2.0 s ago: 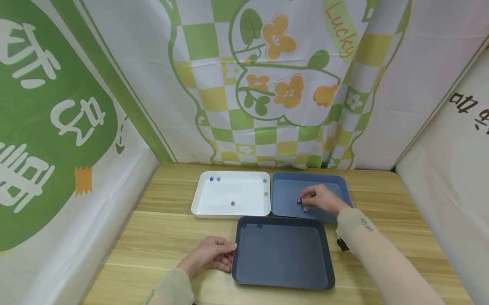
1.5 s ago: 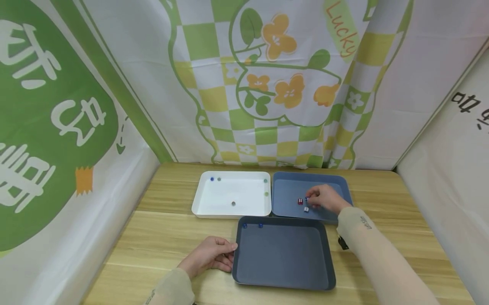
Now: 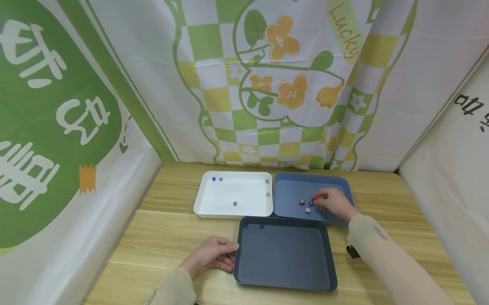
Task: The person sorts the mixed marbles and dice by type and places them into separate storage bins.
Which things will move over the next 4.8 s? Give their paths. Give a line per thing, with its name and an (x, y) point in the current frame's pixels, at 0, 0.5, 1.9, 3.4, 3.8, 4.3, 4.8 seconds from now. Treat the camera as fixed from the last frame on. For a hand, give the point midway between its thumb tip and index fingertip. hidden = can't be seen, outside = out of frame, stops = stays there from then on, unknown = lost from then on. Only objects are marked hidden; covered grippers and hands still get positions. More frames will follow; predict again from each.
left hand: (232, 248) (232, 247) (252, 225) stops
right hand: (304, 199) (313, 219) (315, 242) stops

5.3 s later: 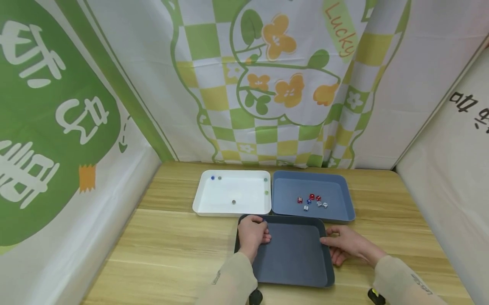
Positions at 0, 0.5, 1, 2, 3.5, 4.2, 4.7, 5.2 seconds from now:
blue glass marble: (263, 220) (265, 210) (246, 196) (222, 186) (221, 191) (222, 193) (222, 200) (222, 200)
left hand: (258, 220) (260, 210) (241, 196) (218, 186) (216, 192) (216, 195) (213, 187) (202, 184)

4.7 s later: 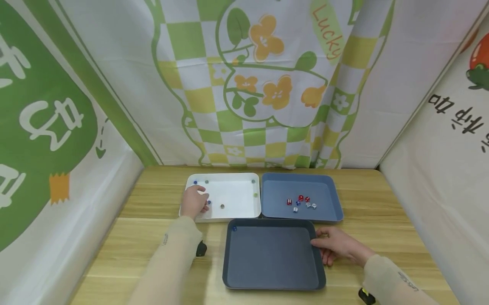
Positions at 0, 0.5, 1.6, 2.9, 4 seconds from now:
left hand: (201, 191) (189, 189) (228, 228) (230, 229) (232, 229)

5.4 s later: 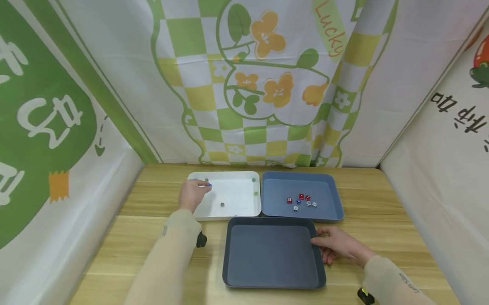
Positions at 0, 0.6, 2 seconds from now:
blue glass marble: (209, 185) (215, 189) (218, 190)

